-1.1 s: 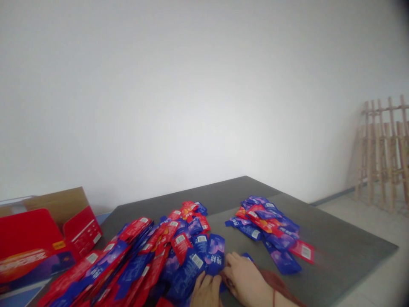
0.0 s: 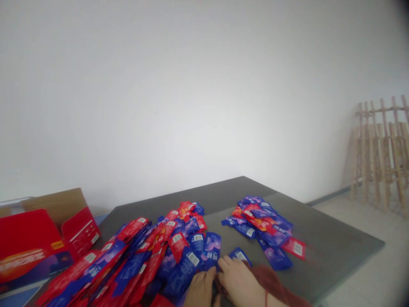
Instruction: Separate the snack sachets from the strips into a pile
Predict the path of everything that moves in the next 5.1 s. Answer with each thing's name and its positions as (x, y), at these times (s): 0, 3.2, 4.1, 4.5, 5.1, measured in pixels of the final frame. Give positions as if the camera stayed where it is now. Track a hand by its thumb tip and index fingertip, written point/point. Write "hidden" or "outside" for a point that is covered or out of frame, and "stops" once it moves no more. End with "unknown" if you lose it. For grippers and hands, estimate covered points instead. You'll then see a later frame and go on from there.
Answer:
reddish-brown cloth: (268, 281) (275, 286) (294, 281) (294, 284) (290, 277)
blue sachet: (236, 258) (237, 262) (236, 271) stops
left hand: (209, 300)/(215, 270) (218, 293)/(220, 286) unknown
right hand: (222, 286)/(222, 287) (231, 288)/(229, 289) (248, 260)/(245, 264) stops

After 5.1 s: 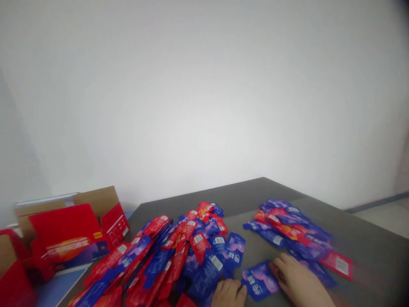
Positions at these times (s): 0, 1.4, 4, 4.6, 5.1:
reddish-brown cloth: (332, 298) outside outside outside (295, 297)
blue sachet: (261, 281) (260, 233) stops
blue sachet: hidden (263, 283) (257, 285) (253, 283) (263, 269)
right hand: (281, 271)/(276, 272) (288, 304)/outside (274, 294)/(271, 295) (265, 279)/(261, 280) (241, 284)/(240, 286)

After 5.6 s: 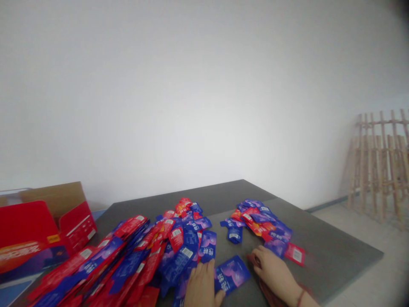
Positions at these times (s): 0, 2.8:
blue sachet: (231, 275) (236, 283)
left hand: (212, 293)/(213, 263) (227, 299)/(220, 298)
right hand: (260, 264)/(254, 264) (248, 256)/(240, 248)

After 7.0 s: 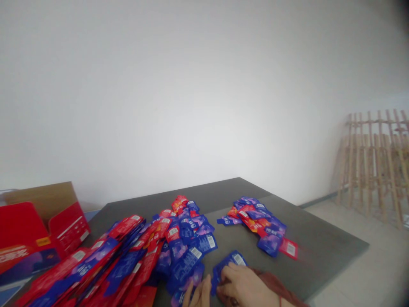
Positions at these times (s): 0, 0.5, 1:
reddish-brown cloth: (272, 284) (262, 284) (287, 284)
blue sachet: (229, 265) (232, 261) (246, 254)
right hand: (225, 300)/(226, 300) (210, 301)/(214, 296) (242, 274)/(238, 280)

